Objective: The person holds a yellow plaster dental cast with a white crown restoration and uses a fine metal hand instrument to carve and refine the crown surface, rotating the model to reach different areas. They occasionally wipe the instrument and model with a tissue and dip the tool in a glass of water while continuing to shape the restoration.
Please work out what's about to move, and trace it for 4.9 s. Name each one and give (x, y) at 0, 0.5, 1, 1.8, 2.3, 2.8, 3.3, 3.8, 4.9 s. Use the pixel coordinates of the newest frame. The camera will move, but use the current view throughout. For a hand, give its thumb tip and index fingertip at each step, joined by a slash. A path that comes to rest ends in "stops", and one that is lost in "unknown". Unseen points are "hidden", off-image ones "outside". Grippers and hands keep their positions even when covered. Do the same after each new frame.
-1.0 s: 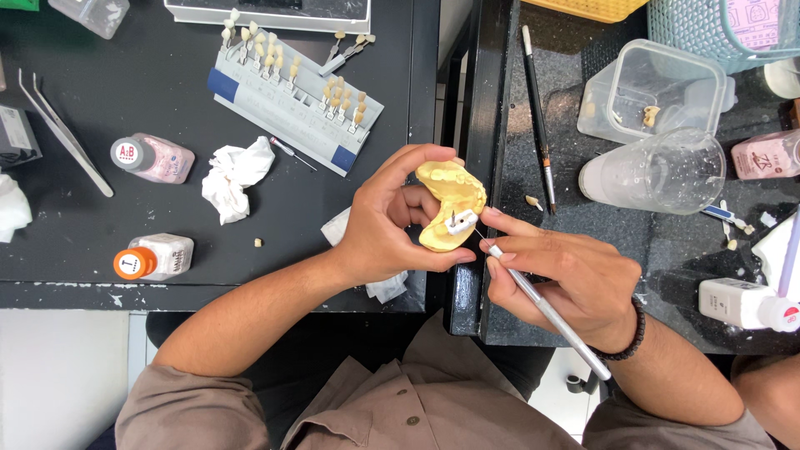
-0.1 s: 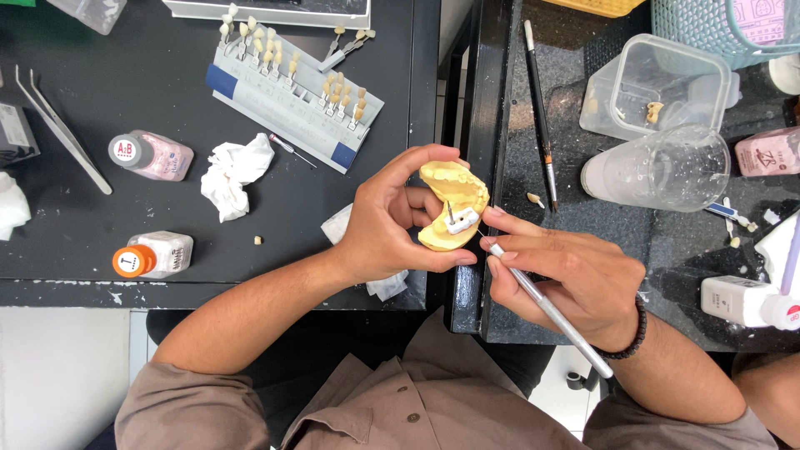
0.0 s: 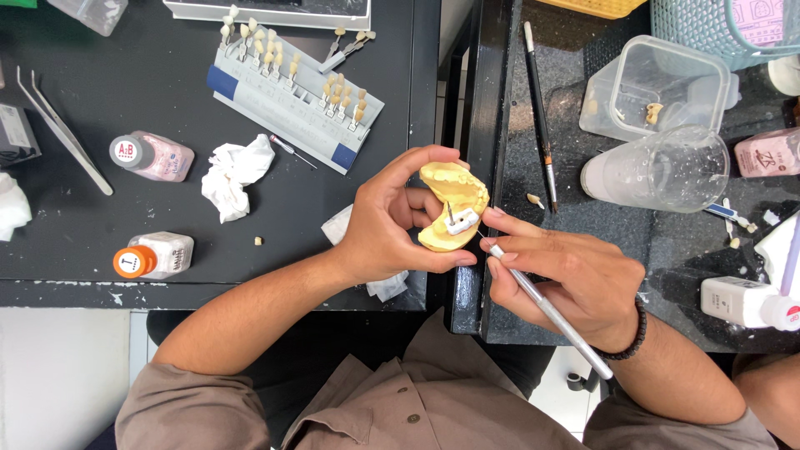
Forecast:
yellow dental cast with white crown: (456, 207) (456, 206) (458, 208) (458, 211) (459, 210) (457, 209) (437, 241) (448, 214) (456, 212)
silver metal carving knife: (546, 306) (546, 309) (547, 307) (545, 305) (546, 306) (545, 306) (617, 247) (591, 252) (543, 307)
left hand: (464, 258)/(456, 152) (462, 258)/(457, 152) (462, 260)/(462, 158) (460, 259)/(463, 162) (461, 260)/(464, 161) (460, 258)/(464, 162) (431, 297)/(458, 190) (449, 269)/(461, 162) (460, 260)/(464, 155)
right hand: (490, 259)/(507, 246) (491, 257)/(511, 252) (492, 259)/(513, 251) (491, 257)/(509, 249) (491, 257)/(508, 248) (490, 258)/(510, 251) (559, 205)/(573, 207) (541, 209)/(555, 208) (492, 254)/(510, 250)

